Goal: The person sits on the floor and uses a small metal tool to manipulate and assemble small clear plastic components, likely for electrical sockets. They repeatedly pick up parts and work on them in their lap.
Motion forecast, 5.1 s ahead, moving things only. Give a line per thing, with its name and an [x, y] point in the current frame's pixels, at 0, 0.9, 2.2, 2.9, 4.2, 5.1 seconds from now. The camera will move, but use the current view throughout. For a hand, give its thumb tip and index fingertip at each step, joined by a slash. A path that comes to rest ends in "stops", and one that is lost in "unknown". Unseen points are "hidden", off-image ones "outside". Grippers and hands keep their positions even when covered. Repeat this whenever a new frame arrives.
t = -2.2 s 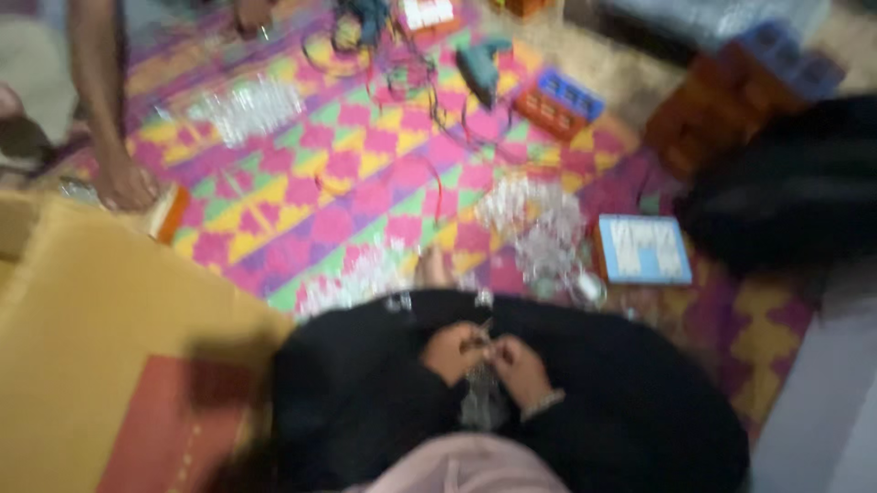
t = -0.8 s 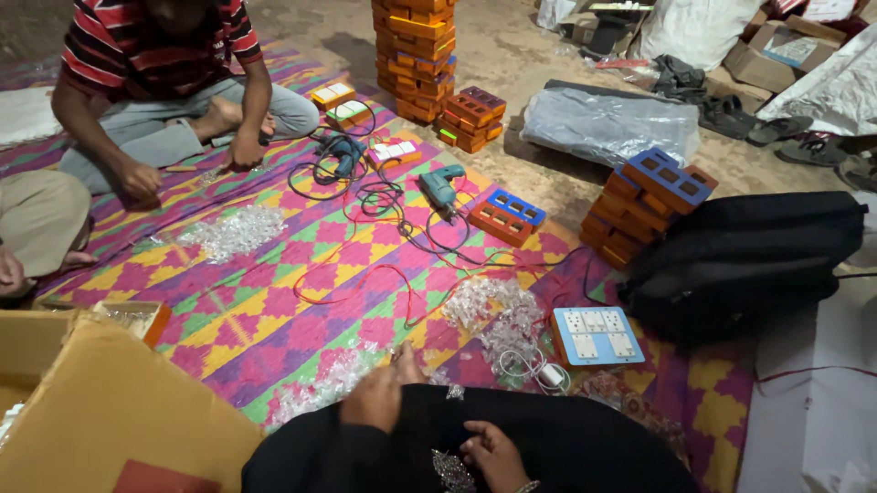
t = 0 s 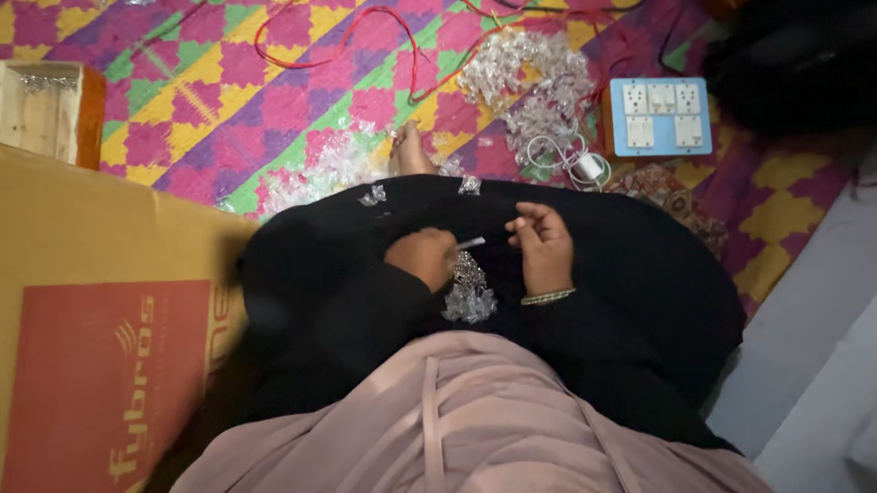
thin metal tool: [469, 244] [454, 221] [469, 229] [472, 225] [484, 236] [471, 236]
left hand: [453, 255]/[447, 254] [463, 245]/[460, 246] [476, 256]/[469, 253] [480, 247]/[478, 248] [483, 255]/[480, 249] [472, 257]/[465, 247]
right hand: [519, 219]/[519, 207] [472, 246]/[470, 245] [484, 253]/[485, 255] [487, 244]/[484, 248] [491, 243]/[492, 246] [488, 242]/[493, 251]

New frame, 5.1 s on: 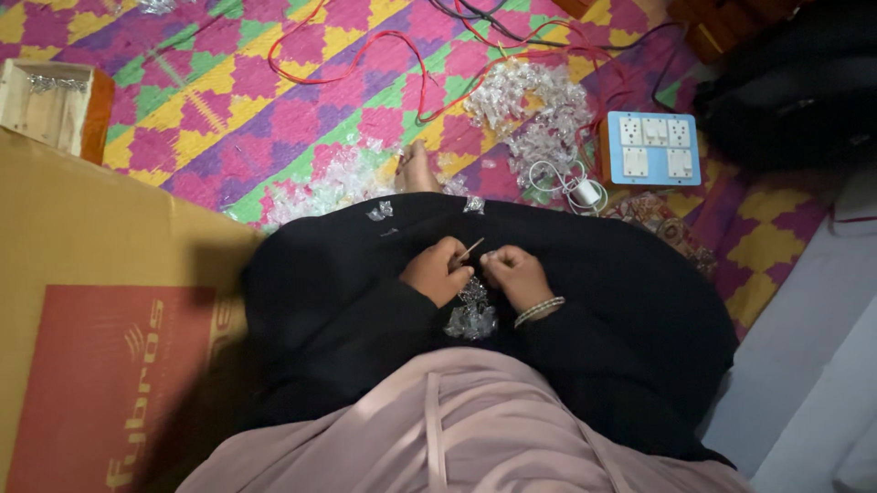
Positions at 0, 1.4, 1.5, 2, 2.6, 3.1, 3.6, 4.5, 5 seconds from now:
left hand: [470, 270]/[463, 260] [469, 270]/[459, 268] [464, 265]/[453, 265] [468, 271]/[466, 269] [450, 251]/[445, 251] [465, 269]/[461, 270] [460, 257]/[452, 258] [464, 271]/[466, 264] [466, 272]/[457, 269]
right hand: [485, 256]/[489, 265] [478, 262]/[479, 267] [477, 267]/[475, 275] [471, 281]/[475, 284] [476, 279]/[480, 287] [475, 271]/[479, 276] [474, 269]/[474, 274] [471, 281]/[473, 278] [476, 276]/[476, 273]

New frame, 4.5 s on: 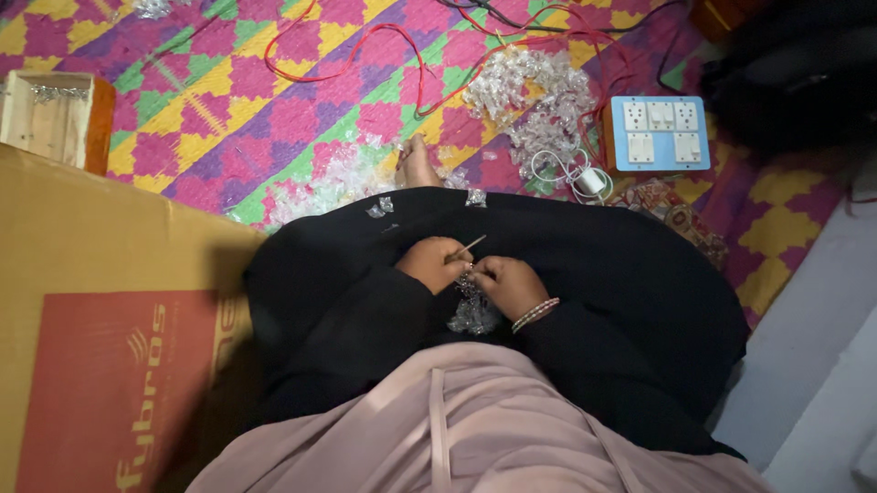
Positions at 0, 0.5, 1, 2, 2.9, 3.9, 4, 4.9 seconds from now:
left hand: [465, 266]/[466, 259] [467, 267]/[458, 265] [464, 263]/[456, 263] [358, 178]/[363, 164] [334, 187]/[331, 175] [461, 264]/[459, 266] [463, 265]/[462, 265] [464, 265]/[466, 253]
right hand: [472, 276]/[474, 273] [476, 271]/[477, 268] [476, 267]/[479, 268] [487, 247]/[485, 241] [497, 241]/[493, 236] [475, 259]/[471, 263] [479, 256]/[474, 260] [473, 270]/[465, 255]

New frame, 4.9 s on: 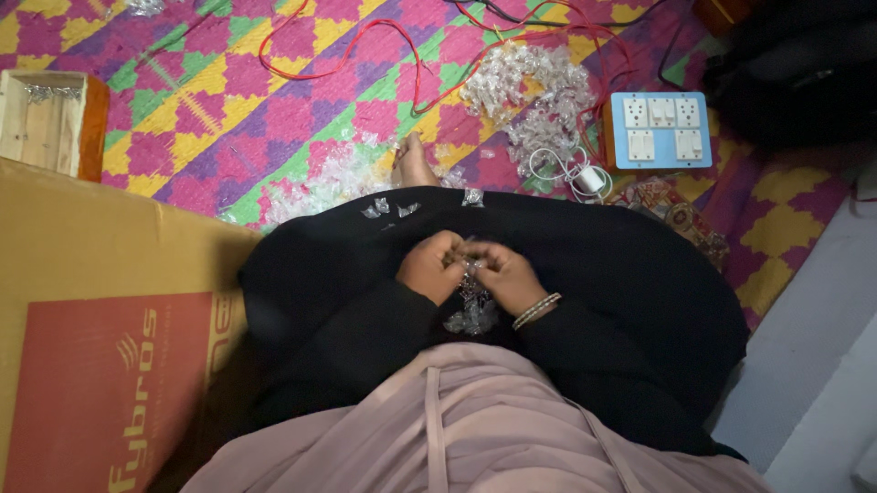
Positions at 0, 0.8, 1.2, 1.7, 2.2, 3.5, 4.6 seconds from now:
thin metal tool: hidden [482, 255] [449, 259] [475, 250] [464, 235] [416, 219] [460, 263]
small clear plastic packet: [467, 260] [468, 272] [468, 265] [468, 257] hidden [396, 209] [406, 209]
left hand: [463, 263]/[465, 251] [467, 270]/[477, 256] [460, 277]/[465, 269] [459, 264]/[453, 260] [454, 248]/[448, 242] [426, 234]/[417, 215] [458, 272]/[451, 270]
right hand: [473, 268]/[464, 253] [501, 237]/[490, 241] [473, 264]/[474, 260] [474, 257]/[470, 258] [469, 285]/[470, 291] [476, 257]/[474, 256] [466, 272]/[465, 270]

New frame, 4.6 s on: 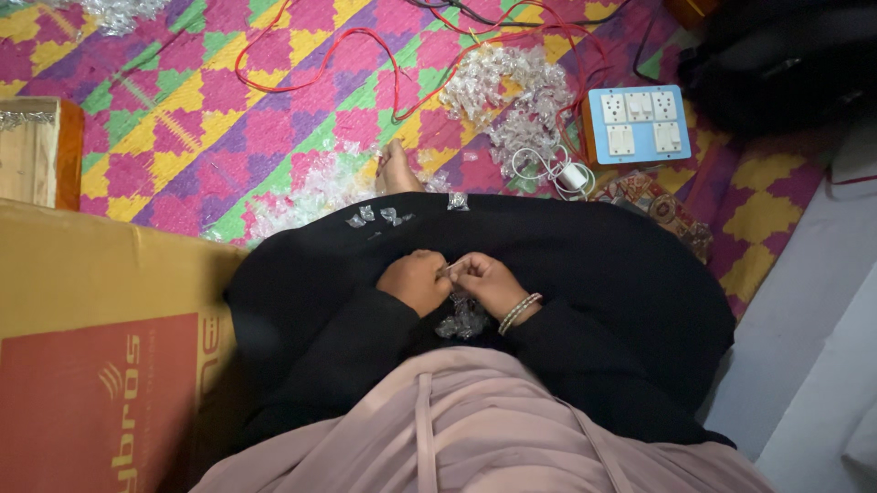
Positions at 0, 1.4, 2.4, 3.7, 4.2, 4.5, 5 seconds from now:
thin metal tool: [448, 268] [444, 265] [431, 261] hidden hidden [455, 252] [455, 252]
patterned handbag with tan handles: [658, 207] [658, 207] [698, 229] [558, 246] [479, 199] [440, 196] [438, 191]
left hand: [447, 277]/[439, 276] [427, 268]/[427, 264] [425, 267]/[417, 261] [492, 253]/[499, 241] [424, 198]/[425, 186] [391, 202]/[389, 192] [388, 200]/[385, 186]
right hand: [456, 276]/[455, 275] [638, 235]/[638, 227] [733, 231]/[732, 232] [601, 235]/[610, 199] [612, 229]/[589, 204] [575, 182]/[596, 163] [571, 188]/[580, 186]

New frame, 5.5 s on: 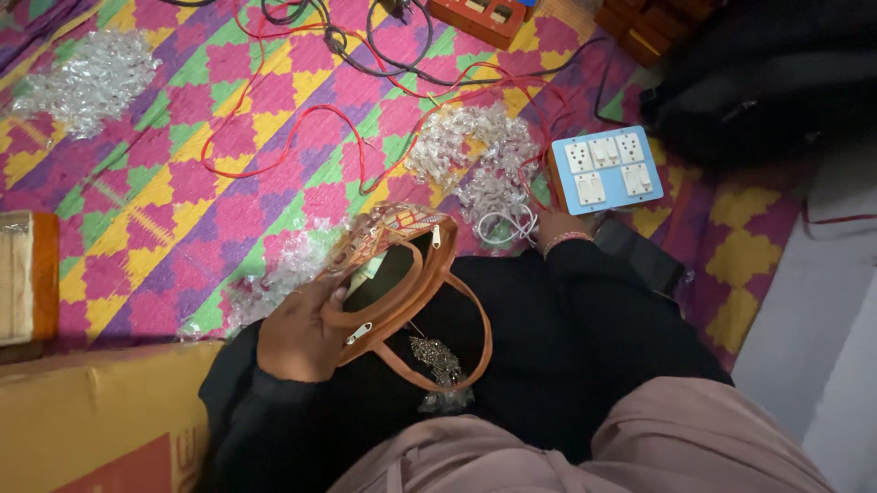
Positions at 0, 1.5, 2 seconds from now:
patterned handbag with tan handles: [392, 277] [460, 376] [454, 356]
white charger with cable: [513, 226] [442, 437] [451, 381]
left hand: [341, 293]/[339, 277] [407, 359]/[411, 334] [409, 348]/[404, 332]
right hand: [532, 223]/[540, 219] [447, 413]/[399, 395] [483, 359]/[466, 336]

